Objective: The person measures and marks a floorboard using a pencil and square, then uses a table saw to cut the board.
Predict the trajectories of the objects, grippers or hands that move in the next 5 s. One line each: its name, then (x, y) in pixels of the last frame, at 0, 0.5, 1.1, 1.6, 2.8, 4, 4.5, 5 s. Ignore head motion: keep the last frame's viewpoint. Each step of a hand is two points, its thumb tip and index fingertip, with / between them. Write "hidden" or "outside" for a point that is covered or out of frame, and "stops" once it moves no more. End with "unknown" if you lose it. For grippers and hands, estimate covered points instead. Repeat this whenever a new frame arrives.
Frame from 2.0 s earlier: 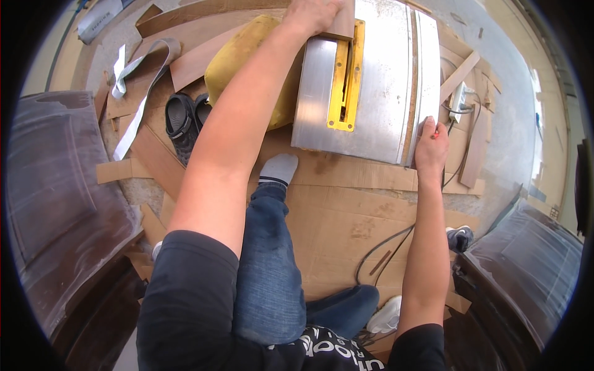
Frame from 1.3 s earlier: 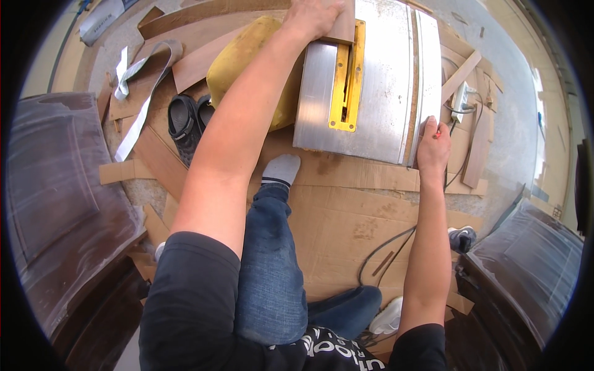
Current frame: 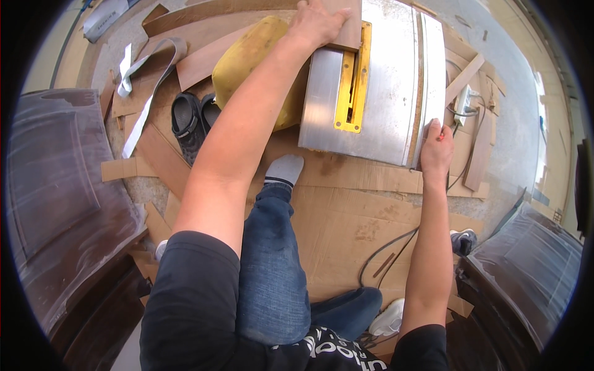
long brown wooden floorboard: (345, 19) (340, 17) (338, 17) (337, 21) (335, 27) (335, 37) (334, 43) (332, 48)
left hand: (345, 18)/(338, 13) (347, 31)/(323, 14) (344, 26)/(310, 18) (344, 34)/(310, 24) (342, 52)/(308, 40) (339, 75)/(305, 62) (338, 85)/(304, 70) (337, 94)/(302, 77)

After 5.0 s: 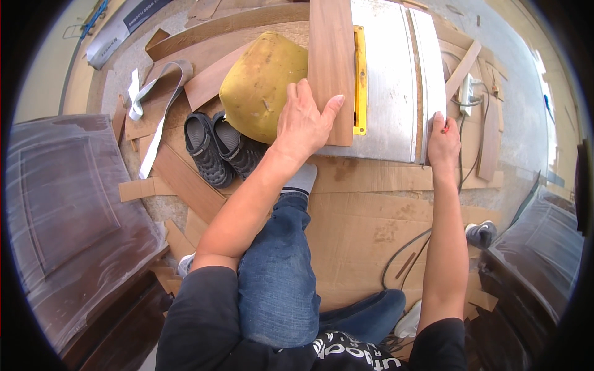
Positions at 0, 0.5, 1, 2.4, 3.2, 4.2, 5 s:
long brown wooden floorboard: (331, 56) (329, 57) (330, 62) (334, 78) (332, 85) (330, 95) (331, 104)
red pencil: (445, 130) (457, 140) (371, 140) (372, 162) (370, 178) (363, 196) (361, 213)
left hand: (341, 100)/(308, 87) (339, 103)/(304, 87) (333, 51)/(306, 49) (336, 61)/(309, 53) (336, 73)/(311, 64) (337, 47)/(308, 40) (337, 63)/(311, 58)
right hand: (439, 113)/(439, 121) (427, 122)/(440, 118) (339, 139)/(351, 132) (341, 162)/(352, 154) (338, 179)/(350, 170) (333, 196)/(346, 191) (332, 213)/(344, 209)

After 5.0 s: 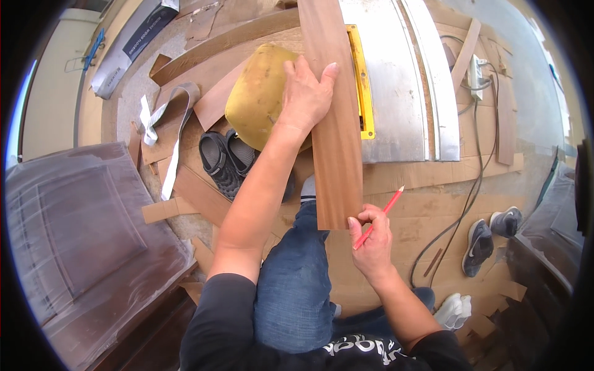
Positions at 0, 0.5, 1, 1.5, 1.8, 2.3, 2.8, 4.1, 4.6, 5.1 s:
long brown wooden floorboard: (335, 111) (335, 116) (334, 121) (336, 128) (336, 130) (337, 135) (333, 138) (337, 147) (337, 152) (338, 157)
red pencil: (379, 218) (378, 225) (377, 233) (377, 242) (376, 246) (376, 219) (372, 225) (373, 247) (373, 255) (372, 264)
left hand: (335, 68)/(309, 66) (332, 59)/(303, 58) (334, 61)/(304, 58) (336, 72)/(307, 70) (337, 79)/(308, 76) (339, 89)/(309, 83) (331, 54)/(304, 54) (336, 76)/(308, 70) (337, 87)/(309, 78) (339, 100)/(309, 89)
right hand: (350, 221)/(361, 216) (349, 227)/(361, 223) (349, 236)/(360, 231) (349, 246)/(360, 241) (349, 251)/(361, 244) (350, 221)/(365, 201) (349, 227)/(362, 207) (349, 251)/(362, 232) (349, 260)/(362, 241) (348, 269)/(362, 250)

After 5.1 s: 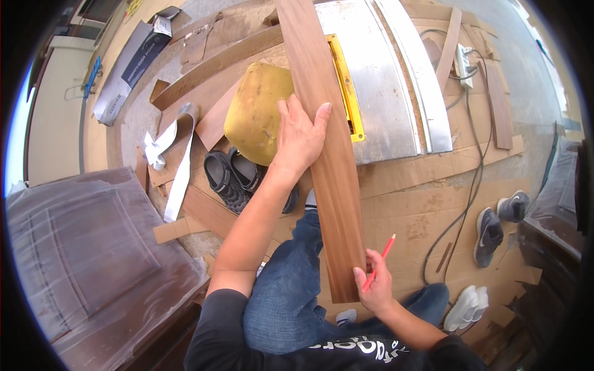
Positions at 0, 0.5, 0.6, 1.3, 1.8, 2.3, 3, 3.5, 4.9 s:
long brown wooden floorboard: (334, 162) (332, 163) (334, 165) (334, 172) (335, 172) (335, 178) (336, 183) (338, 193) (339, 204)
red pencil: (379, 262) (379, 264) (380, 267) (380, 273) (374, 231) (374, 242) (375, 249) (374, 258) (374, 265)
left hand: (328, 108)/(300, 101) (322, 72)/(294, 72) (322, 75)/(295, 74) (324, 88)/(298, 86) (326, 91)/(299, 88) (328, 103)/(300, 100) (324, 84)/(297, 82) (327, 93)/(300, 89) (328, 104)/(300, 99)
right hand: (356, 270)/(368, 250) (357, 271)/(368, 253) (357, 273)/(369, 254) (358, 279)/(370, 260) (353, 235)/(365, 213) (354, 247)/(365, 224) (354, 256)/(366, 234) (354, 262)/(366, 240) (354, 269)/(367, 249)

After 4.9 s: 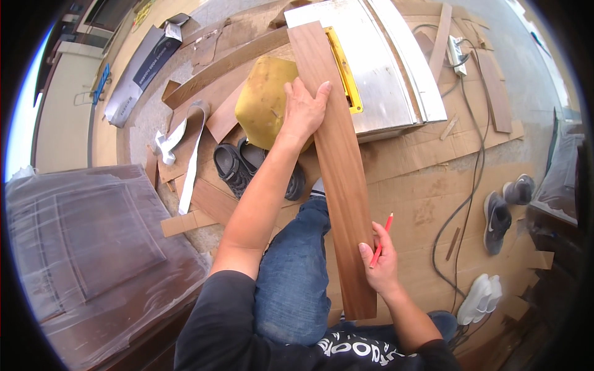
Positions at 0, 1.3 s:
long brown wooden floorboard: (343, 176) (347, 191)
red pencil: (381, 241) (383, 258)
left hand: (329, 85)/(304, 84) (335, 106)/(307, 99)
right hand: (362, 245)/(373, 225) (363, 263)/(375, 243)

